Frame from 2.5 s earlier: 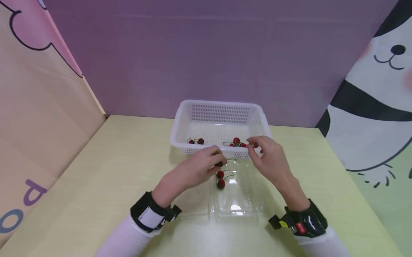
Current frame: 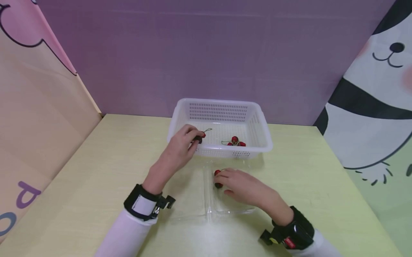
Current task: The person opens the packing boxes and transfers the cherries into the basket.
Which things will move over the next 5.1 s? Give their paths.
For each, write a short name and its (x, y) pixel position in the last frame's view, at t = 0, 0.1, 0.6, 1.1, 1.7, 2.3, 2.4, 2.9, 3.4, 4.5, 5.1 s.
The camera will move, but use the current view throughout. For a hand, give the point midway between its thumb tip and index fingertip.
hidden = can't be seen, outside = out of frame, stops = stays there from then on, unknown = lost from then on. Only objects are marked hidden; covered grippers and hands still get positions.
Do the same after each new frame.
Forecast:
pair of red cherries with green stem: (200, 136) (199, 136) (194, 135) (190, 134) hidden hidden hidden hidden hidden hidden hidden
pair of red cherries with green stem: (218, 179) (218, 179) (220, 182) (224, 187) (225, 187) (224, 186) (224, 186) (226, 181) (228, 177) (235, 149) (242, 140)
left hand: (202, 138) (201, 137) (197, 136) (193, 135) (191, 135) (193, 136) stops
right hand: (221, 188) (221, 188) (223, 190) (225, 191) (227, 190) (226, 190) (227, 189) (228, 184) (228, 179) (238, 153) (247, 143)

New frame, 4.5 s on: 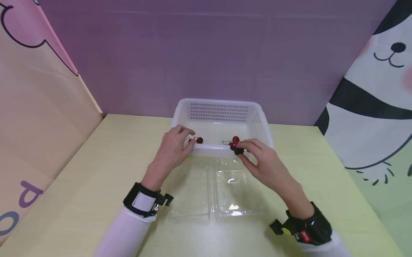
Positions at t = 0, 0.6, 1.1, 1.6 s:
pair of red cherries with green stem: (236, 149) (243, 140) (246, 139) hidden
right hand: (239, 153) (248, 143) (252, 141) unknown

